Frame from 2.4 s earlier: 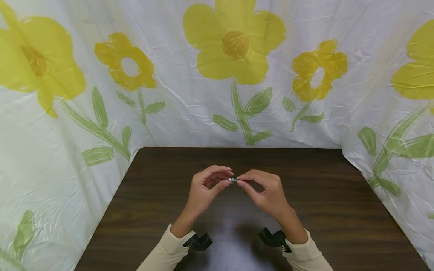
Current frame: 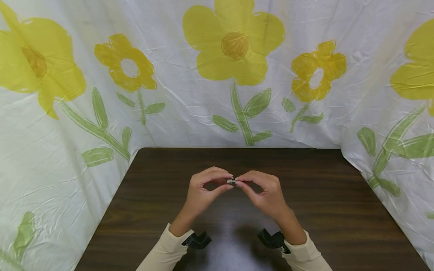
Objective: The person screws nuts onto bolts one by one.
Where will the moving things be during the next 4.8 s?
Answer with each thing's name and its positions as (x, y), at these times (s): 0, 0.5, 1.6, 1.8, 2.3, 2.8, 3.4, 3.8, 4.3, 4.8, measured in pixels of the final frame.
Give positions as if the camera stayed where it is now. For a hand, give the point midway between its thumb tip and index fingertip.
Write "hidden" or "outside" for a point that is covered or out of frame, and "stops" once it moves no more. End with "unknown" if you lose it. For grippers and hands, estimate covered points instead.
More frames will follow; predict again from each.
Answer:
silver bolt: (233, 181) (232, 182) (232, 181) (233, 180) (233, 179) (233, 189) (231, 203) (230, 208) (229, 212) (231, 212)
silver hex nut: (230, 181) (230, 182) (230, 181) (230, 180) (231, 179) (231, 189) (229, 204) (229, 208) (228, 213) (230, 212)
left hand: (229, 184) (228, 183) (226, 180) (227, 181) (227, 181) (229, 190) (228, 203) (227, 207) (227, 212) (228, 211)
right hand: (233, 183) (233, 184) (233, 183) (234, 182) (233, 182) (233, 192) (232, 205) (231, 210) (230, 214) (231, 213)

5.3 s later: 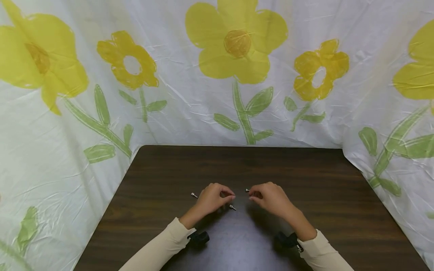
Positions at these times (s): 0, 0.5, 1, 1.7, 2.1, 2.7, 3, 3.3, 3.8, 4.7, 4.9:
silver bolt: (248, 190) (248, 190) (248, 190) (250, 190) (250, 191) (248, 187) (245, 182) (241, 178) stops
silver hex nut: (266, 194) (266, 194) (266, 194) (266, 194) (266, 194) (266, 189) (265, 185) (260, 183) (252, 181) (243, 180) (244, 178)
left hand: (232, 197) (240, 190) (244, 188) (245, 191) (245, 191) (244, 187) (241, 182) (236, 178) stops
right hand: (246, 199) (264, 191) (265, 194) (263, 195) (262, 196) (262, 189) (261, 186) (257, 186) (248, 184) (240, 182) (240, 181)

